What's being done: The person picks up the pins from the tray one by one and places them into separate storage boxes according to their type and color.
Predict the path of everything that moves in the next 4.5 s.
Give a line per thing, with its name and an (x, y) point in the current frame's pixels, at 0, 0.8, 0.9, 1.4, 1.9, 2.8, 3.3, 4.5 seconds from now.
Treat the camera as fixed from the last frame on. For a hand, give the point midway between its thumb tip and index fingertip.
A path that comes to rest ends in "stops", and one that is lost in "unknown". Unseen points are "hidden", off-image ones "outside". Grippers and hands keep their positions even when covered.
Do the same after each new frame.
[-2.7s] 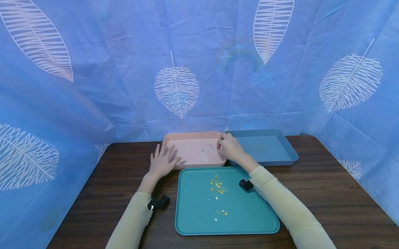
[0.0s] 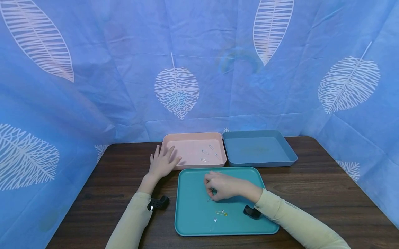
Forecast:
silver safety pin: (210, 199) (211, 190) (212, 187) (216, 173) (215, 163) (211, 151) stops
right hand: (217, 198) (218, 185) (218, 182) (219, 168) (219, 158) (218, 148) (217, 146) (219, 154)

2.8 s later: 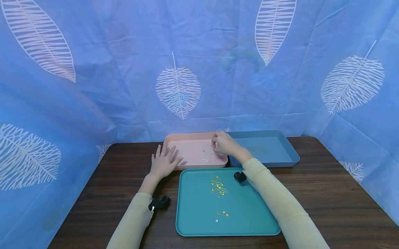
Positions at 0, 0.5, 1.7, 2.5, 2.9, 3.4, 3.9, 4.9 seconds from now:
silver safety pin: (221, 212) (221, 212) (221, 212) (221, 212) (221, 212) (221, 212) (222, 211) (217, 201)
right hand: (220, 149) (218, 147) (220, 155) (218, 177) (219, 193) (225, 209) (228, 212) (224, 199)

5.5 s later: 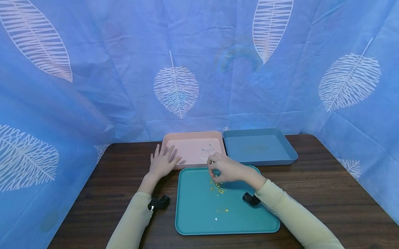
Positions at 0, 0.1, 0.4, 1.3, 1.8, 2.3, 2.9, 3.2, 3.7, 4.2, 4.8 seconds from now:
silver safety pin: (213, 183) (212, 180) (209, 171) (199, 156) (198, 153) (196, 158) stops
right hand: (218, 179) (216, 176) (213, 167) (205, 153) (204, 148) (206, 148) (209, 156) (212, 162) (218, 174) (217, 196) (215, 219)

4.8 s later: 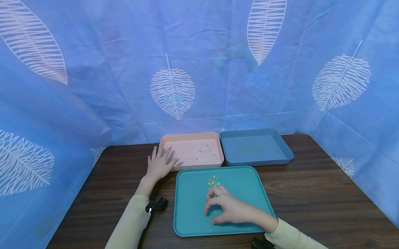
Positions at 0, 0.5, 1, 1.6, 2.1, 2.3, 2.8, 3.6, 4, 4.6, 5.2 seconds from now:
silver safety pin: (211, 225) (211, 225) (215, 225) (217, 215) (221, 196) (221, 189) (216, 168) (203, 151) (199, 152) (197, 152) (198, 160)
right hand: (213, 219) (218, 225) (222, 226) (224, 214) (226, 195) (226, 187) (221, 167) (209, 150) (204, 149) (201, 148) (203, 146)

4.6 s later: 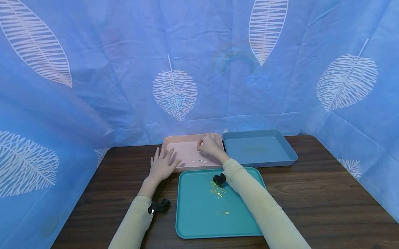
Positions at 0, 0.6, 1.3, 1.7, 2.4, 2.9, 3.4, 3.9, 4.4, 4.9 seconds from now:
right hand: (203, 149) (206, 147) (218, 146) (232, 145) (257, 146) (278, 147) (286, 151) unknown

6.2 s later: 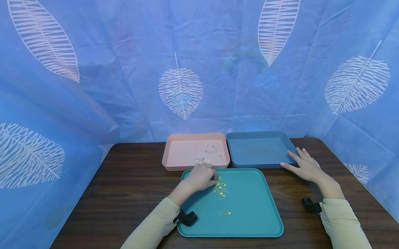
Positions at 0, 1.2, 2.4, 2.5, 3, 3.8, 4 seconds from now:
gold safety pin: (217, 183) (219, 183) (229, 187) (229, 186) (232, 179) (244, 156) (245, 150)
left hand: (221, 182) (221, 181) (228, 188) (228, 188) (232, 179) (245, 158) (247, 153)

